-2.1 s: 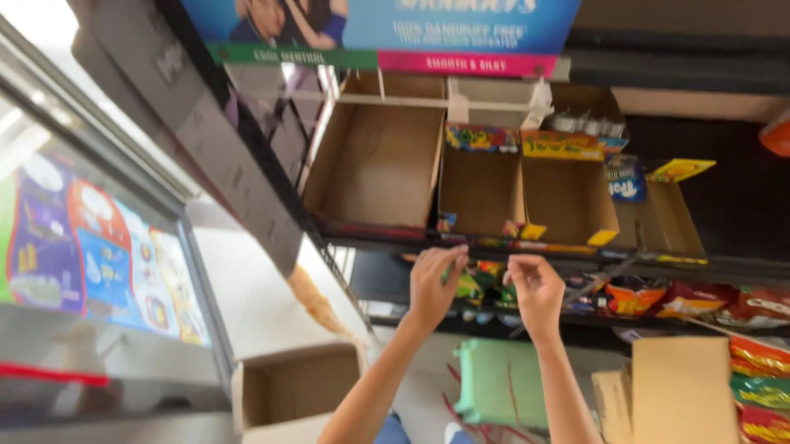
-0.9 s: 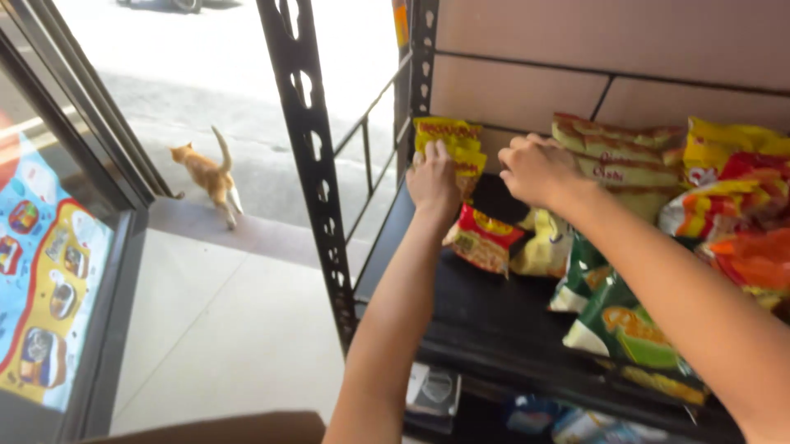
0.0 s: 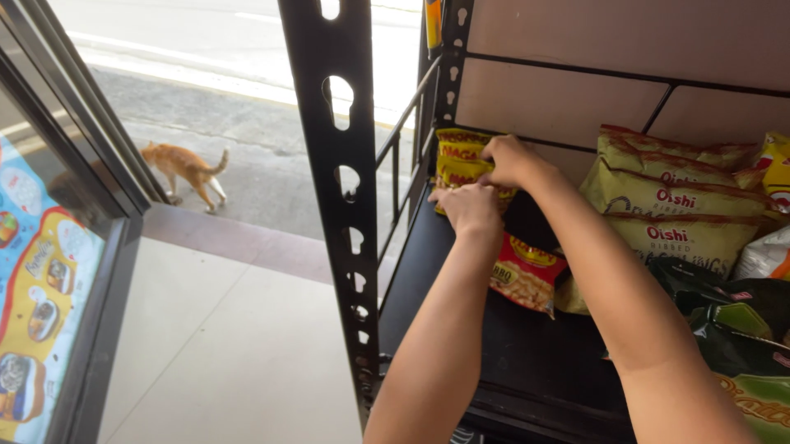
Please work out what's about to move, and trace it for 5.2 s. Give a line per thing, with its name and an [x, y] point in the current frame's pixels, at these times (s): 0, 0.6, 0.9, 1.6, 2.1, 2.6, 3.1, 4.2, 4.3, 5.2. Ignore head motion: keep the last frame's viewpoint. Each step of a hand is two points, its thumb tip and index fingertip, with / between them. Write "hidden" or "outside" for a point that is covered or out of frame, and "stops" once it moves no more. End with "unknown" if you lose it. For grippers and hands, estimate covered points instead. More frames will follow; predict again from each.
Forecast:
yellow Nagaraya snack packets: [469, 170] [539, 196] [520, 206] [509, 217] [648, 147] hidden hidden hidden hidden hidden
yellow Nagaraya snack packet: [459, 141] [459, 141] [459, 141] [476, 174] outside hidden hidden hidden hidden hidden
left hand: [482, 204]/[476, 194] [531, 193]/[484, 157] [528, 206]/[512, 198] [500, 228]/[470, 202] [565, 190]/[596, 142] outside unknown
right hand: [485, 185]/[484, 156] [543, 190]/[531, 175] [511, 171]/[519, 182] [500, 153]/[494, 150] outside unknown

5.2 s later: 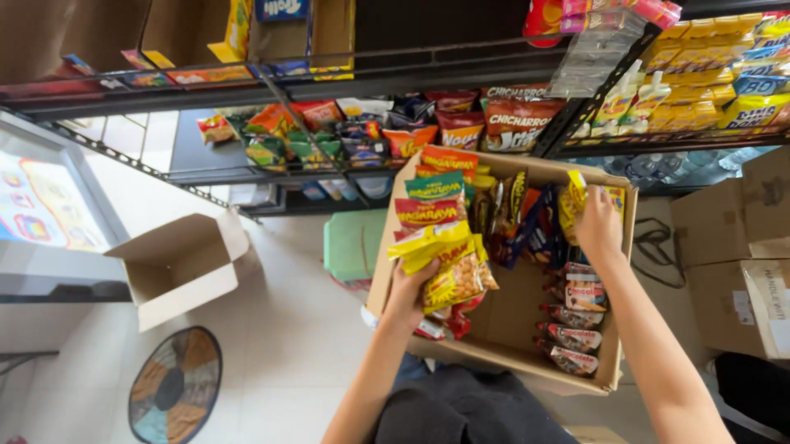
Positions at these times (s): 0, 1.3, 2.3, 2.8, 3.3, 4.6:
yellow Nagaraya snack packets: [444, 261] [492, 267] [477, 260] [482, 262] [487, 264] [473, 220]
yellow Nagaraya snack packet: [575, 207] [572, 218] [578, 204] [565, 205] [557, 203] [543, 208]
left hand: [438, 262]/[432, 240] [486, 261]/[489, 243] [465, 257]/[472, 248] [471, 258]/[475, 246] [475, 259]/[480, 246] [471, 235]/[462, 217]
right hand: [585, 212]/[594, 190] [547, 226]/[528, 212] [586, 215]/[589, 207] [565, 223]/[580, 225] [554, 223]/[551, 194] [544, 215]/[552, 179]

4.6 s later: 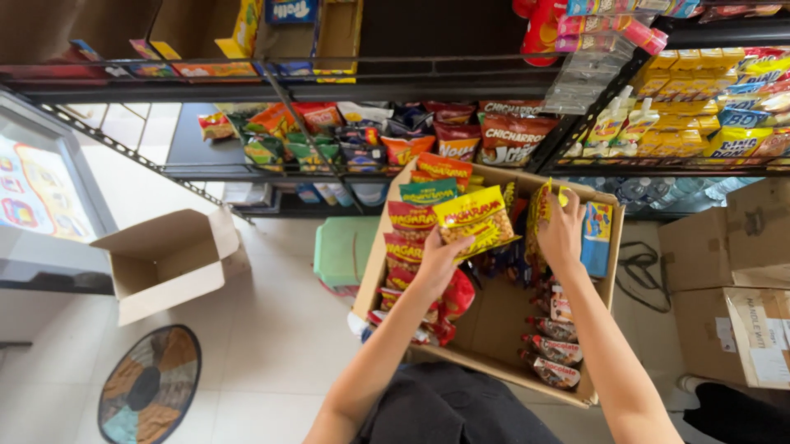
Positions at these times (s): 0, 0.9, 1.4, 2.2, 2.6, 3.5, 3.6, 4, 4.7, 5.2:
yellow Nagaraya snack packets: [474, 222] [516, 216] [519, 207] [534, 208] [515, 220] hidden hidden hidden hidden hidden
red BBQ snack packet: [216, 126] [216, 126] [216, 126] [216, 126] [216, 126] [216, 126] [216, 126] [216, 126] [218, 146] [225, 172]
left hand: [472, 236]/[464, 219] [524, 236]/[533, 209] [539, 241]/[532, 199] [531, 251]/[542, 212] [504, 241]/[508, 210] [111, 178]/[110, 178] [96, 170]/[92, 166] [141, 154]/[134, 141] [162, 161]/[144, 144] [153, 159]/[152, 145]
right hand: [544, 223]/[553, 187] [565, 216]/[575, 208] [576, 214]/[586, 203] [556, 238]/[562, 217] [534, 236]/[533, 215] [190, 176]/[184, 171] [172, 170]/[169, 166] [183, 145]/[180, 141] [184, 150]/[179, 132] [182, 179]/[196, 155]

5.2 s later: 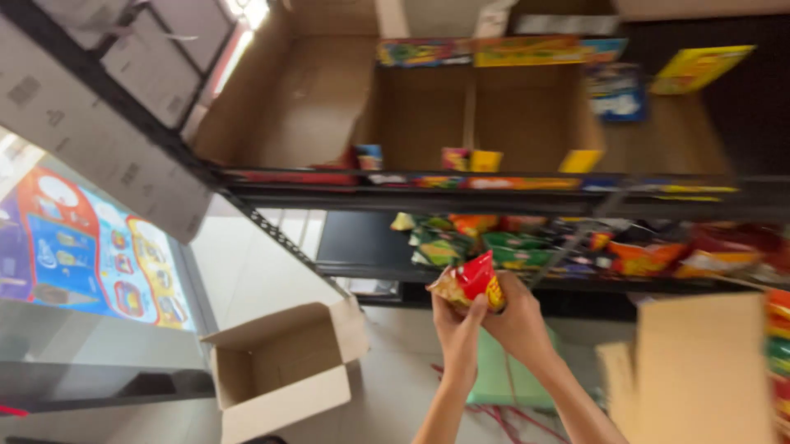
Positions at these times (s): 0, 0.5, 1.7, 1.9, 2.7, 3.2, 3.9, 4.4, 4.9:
red BBQ snack packet: [469, 282] outside outside outside outside outside stops
green Piattos chip bags: [518, 252] [518, 252] [518, 252] [518, 252] [518, 252] [518, 252] [518, 252] [518, 252] [483, 259]
left hand: [481, 292]/[454, 267] outside outside outside outside outside [746, 437]/[736, 431] [470, 327]/[468, 336] [452, 283]/[447, 262]
right hand: [474, 305]/[491, 278] outside outside outside outside outside outside [551, 323]/[545, 321] [480, 283]/[484, 268]

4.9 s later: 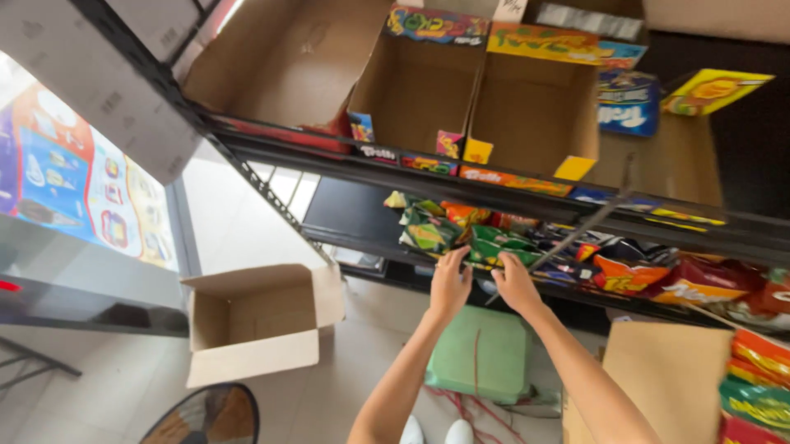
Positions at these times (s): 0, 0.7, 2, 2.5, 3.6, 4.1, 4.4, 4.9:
green Piattos chip bags: [496, 248] [477, 276] [621, 391] outside outside outside outside outside
left hand: [466, 266]/[466, 245] [472, 287]/[457, 267] outside/[682, 405] outside outside outside outside outside
right hand: [492, 271]/[498, 256] [481, 263]/[474, 259] outside/[714, 397] outside outside outside outside outside

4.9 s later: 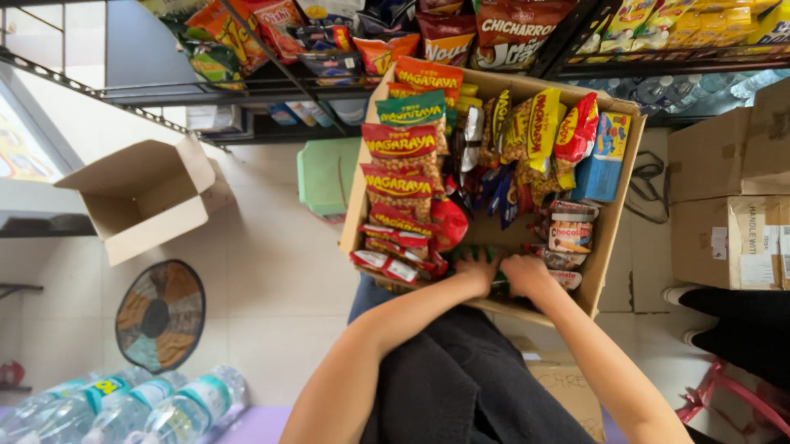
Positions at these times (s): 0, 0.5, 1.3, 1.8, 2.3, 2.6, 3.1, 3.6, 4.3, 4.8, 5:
green Piattos chip bags: [491, 266] [510, 269] hidden hidden hidden hidden hidden [510, 273] stops
dark blue Piattos chip bag: [330, 67] [330, 67] [330, 67] [333, 55] [321, 82] [313, 95] [313, 99] [406, 158] [535, 245] [532, 249] [525, 245]
dark blue Piattos chip bag: [325, 39] [325, 39] [325, 39] [325, 39] [325, 39] [337, 40] [291, 15] [376, 98] [602, 201] [587, 193] [592, 184]
left hand: [489, 293]/[500, 253] [506, 282]/[507, 237] [263, 83]/[258, 69] [268, 73]/[265, 47] [299, 89]/[294, 71] [293, 99]/[286, 75] [286, 107]/[279, 81] [351, 170]/[367, 124] [500, 248]/[518, 229] [513, 271]/[516, 238] [493, 246]/[516, 227]
right hand: [514, 289]/[510, 275] [514, 279]/[519, 262] [314, 73]/[315, 62] [329, 52]/[326, 47] [310, 45]/[314, 46] [340, 58]/[340, 27] [307, 21]/[309, 9] [402, 121]/[404, 86] [606, 219]/[625, 188] [590, 215]/[607, 190] [593, 210]/[611, 183]

